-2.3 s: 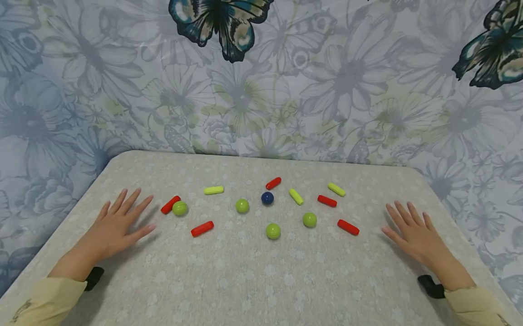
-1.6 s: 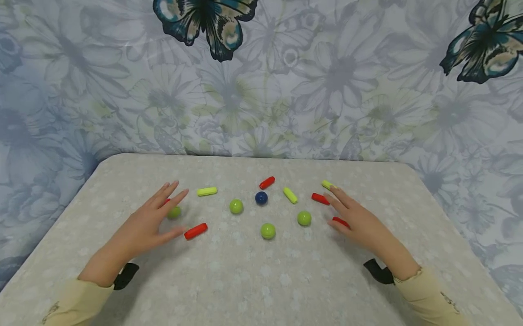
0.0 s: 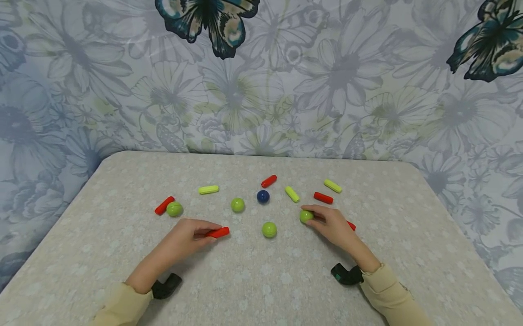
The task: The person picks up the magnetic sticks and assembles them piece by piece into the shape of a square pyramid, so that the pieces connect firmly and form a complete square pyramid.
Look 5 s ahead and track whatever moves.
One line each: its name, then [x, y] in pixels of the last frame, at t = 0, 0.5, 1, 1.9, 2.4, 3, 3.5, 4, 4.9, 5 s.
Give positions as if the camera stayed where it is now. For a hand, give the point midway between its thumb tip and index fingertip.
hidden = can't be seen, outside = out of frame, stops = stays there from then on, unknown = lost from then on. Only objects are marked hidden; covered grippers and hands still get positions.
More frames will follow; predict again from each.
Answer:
red magnetic stick: [218, 233] [248, 241] [250, 249] [250, 248] [254, 249] [255, 249] [256, 249] [256, 249] [258, 246] [257, 245]
green magnetic ball: [306, 216] [306, 217] [307, 219] [283, 247] [273, 249] stops
green magnetic ball: [238, 206] [238, 206] [238, 206] [238, 206] [238, 206] [238, 206] [238, 206] [230, 215] [238, 244] [238, 242]
left hand: [212, 235] [241, 243] [245, 249] [245, 249] [248, 250] [247, 247] [236, 201] [229, 215] [235, 243] [234, 241]
right hand: [297, 216] [297, 216] [298, 219] [274, 247] [267, 248] stops

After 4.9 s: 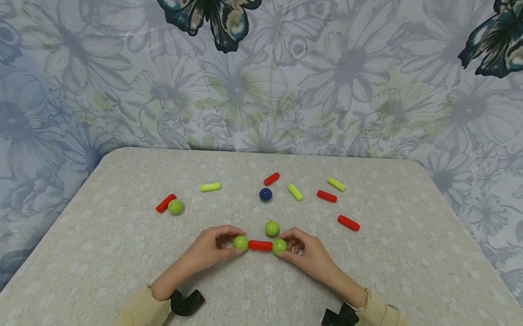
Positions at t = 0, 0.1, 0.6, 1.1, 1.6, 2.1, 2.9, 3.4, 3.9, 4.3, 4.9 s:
green magnetic ball: [279, 246] [279, 248] [272, 256] [262, 259] stops
green magnetic ball: [240, 244] [241, 241] [249, 225] [258, 220] stops
yellow-green magnetic stick: [211, 187] [211, 187] [211, 187] [211, 187] [211, 187] [211, 187] [218, 203] [242, 216] stops
left hand: [237, 242] [236, 240] [242, 222] [251, 217] [245, 210] [208, 187] [214, 204] [237, 218] stops
right hand: [272, 246] [271, 247] [263, 255] [253, 259] [253, 259] [254, 259] [254, 259] [254, 258] [255, 258] [255, 258] [263, 222]

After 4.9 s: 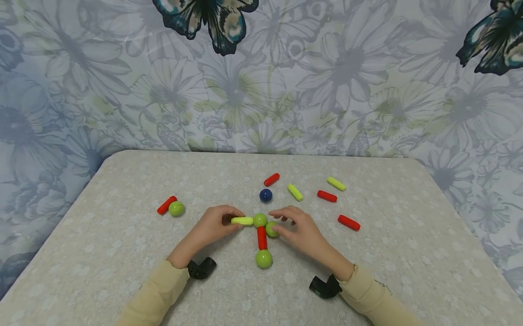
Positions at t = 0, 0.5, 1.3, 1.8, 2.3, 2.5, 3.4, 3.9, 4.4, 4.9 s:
red magnetic stick: [262, 238] [262, 238] [262, 238] [262, 238] [262, 238] [262, 238] [241, 248] [240, 261] stops
green magnetic ball: [264, 259] [264, 259] [264, 259] [264, 259] [264, 259] [264, 259] [225, 264] [219, 266] [220, 261] [220, 261]
green magnetic ball: [260, 221] [260, 220] [261, 221] [261, 221] [262, 220] [262, 219] [255, 234] [259, 257] [261, 259] [263, 259]
yellow-green magnetic stick: [243, 221] [243, 220] [244, 220] [244, 220] [244, 220] [244, 220] [242, 221] [256, 235] [260, 236] [262, 239]
green magnetic ball: [177, 208] [177, 208] [180, 209] [223, 221] [226, 220] [227, 220] [231, 212] [253, 220] [260, 220] [260, 221]
left hand: [237, 222] [234, 221] [174, 210] [216, 221] unknown
right hand: [263, 223] [252, 219] [252, 220] [253, 219] [254, 218] [254, 218] [248, 230] [249, 257] [251, 259] [287, 196]

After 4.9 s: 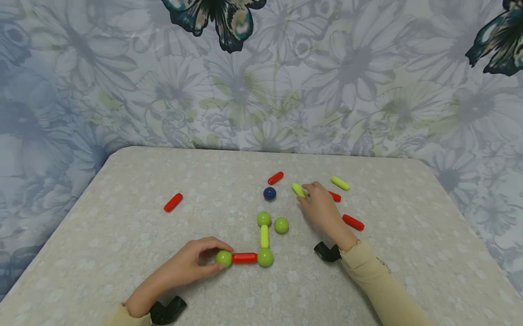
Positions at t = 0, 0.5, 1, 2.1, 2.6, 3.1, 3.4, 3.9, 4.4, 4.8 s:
yellow-green magnetic stick: [299, 191] [299, 190] [249, 213] [250, 219] stops
green magnetic ball: [281, 225] [281, 225] hidden hidden hidden [281, 225] [285, 223] [256, 207] [230, 219] [232, 223]
right hand: [291, 195] [294, 196] [250, 216] [249, 221] [250, 218] [272, 222] [276, 224] [249, 208] [223, 220] [225, 223]

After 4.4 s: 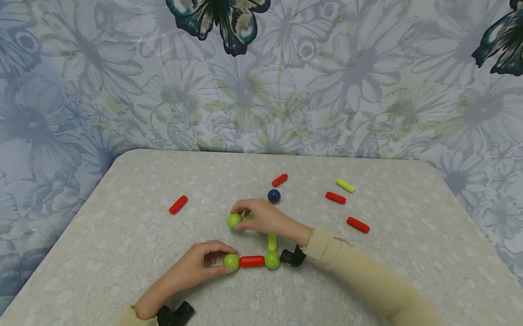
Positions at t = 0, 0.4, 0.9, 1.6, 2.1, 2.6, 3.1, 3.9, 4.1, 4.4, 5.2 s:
yellow-green magnetic stick: [346, 186] [346, 186] [346, 186] [346, 186] [346, 186] [346, 186] [346, 186] [347, 177] [332, 175] [289, 187] [236, 239]
right hand: [227, 222] [229, 225] [231, 222] [233, 219] [250, 218] [260, 219] [328, 176] [342, 179] [329, 173] [288, 180] [230, 228]

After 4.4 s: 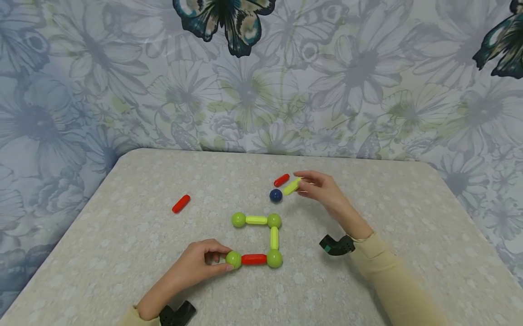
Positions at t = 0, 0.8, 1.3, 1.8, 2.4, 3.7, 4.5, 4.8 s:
yellow-green magnetic stick: [292, 187] [239, 237] stops
left hand: [227, 260] [227, 260] [227, 259] [227, 259] [229, 263] [230, 265] [173, 199] [173, 205]
right hand: [290, 180] [233, 226] [240, 219] [254, 220] [254, 223] [268, 220] stops

